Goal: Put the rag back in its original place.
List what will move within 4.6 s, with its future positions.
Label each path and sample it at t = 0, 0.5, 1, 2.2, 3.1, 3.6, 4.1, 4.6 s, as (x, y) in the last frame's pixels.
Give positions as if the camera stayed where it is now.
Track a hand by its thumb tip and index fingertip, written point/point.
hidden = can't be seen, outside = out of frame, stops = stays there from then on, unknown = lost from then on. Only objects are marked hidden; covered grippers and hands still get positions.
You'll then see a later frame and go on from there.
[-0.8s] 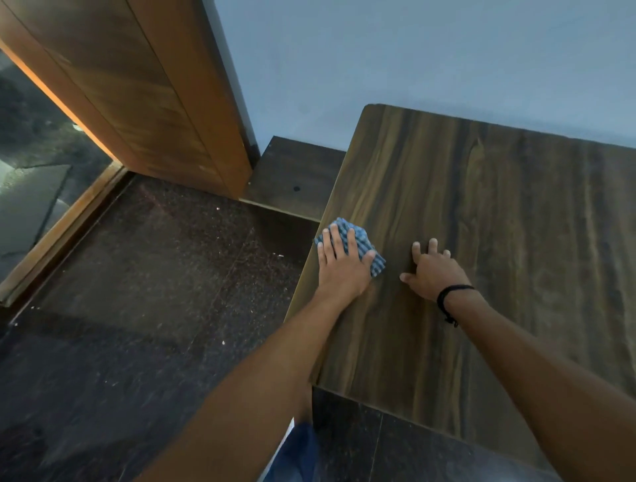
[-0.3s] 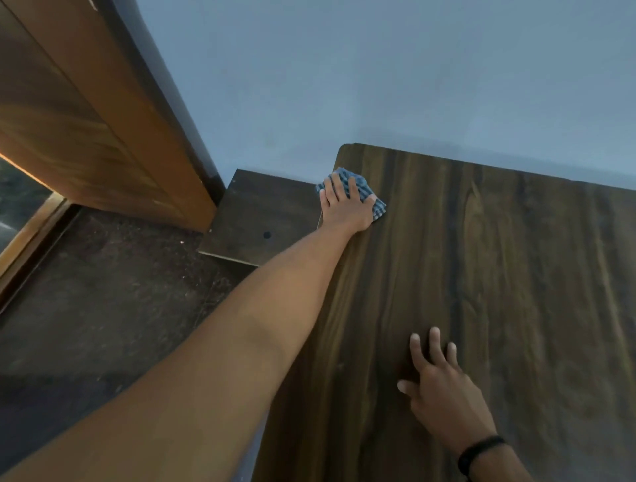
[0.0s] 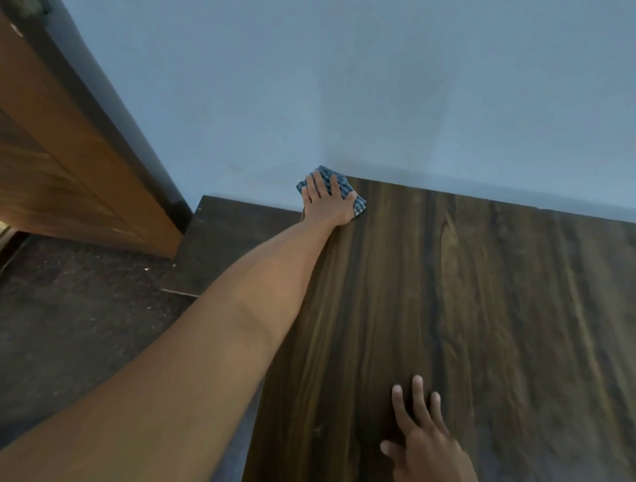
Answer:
blue checkered rag: (333, 190) (350, 239) (359, 325) outside hidden hidden hidden hidden
left hand: (353, 193)/(330, 175) (368, 247)/(351, 217) (348, 299)/(333, 267) outside unknown
right hand: (377, 431)/(402, 373) (380, 436)/(396, 376) (369, 339)/(405, 316) outside unknown

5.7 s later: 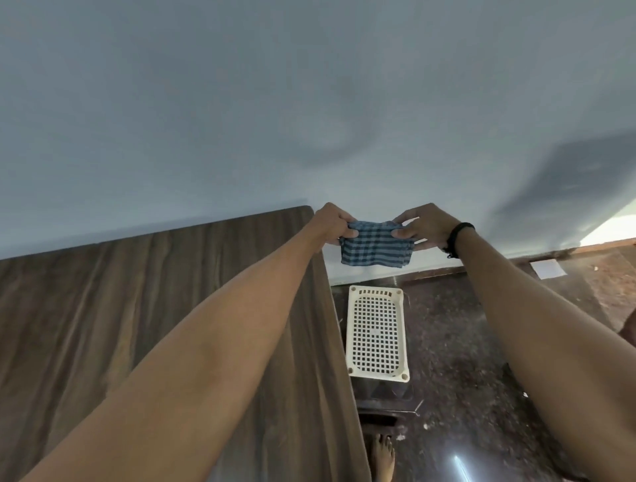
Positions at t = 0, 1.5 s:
blue checkered rag: (377, 244) (375, 305)
left hand: (357, 236)/(357, 227) (361, 293)/(363, 294)
right hand: (393, 235)/(392, 230) (391, 293)/(389, 295)

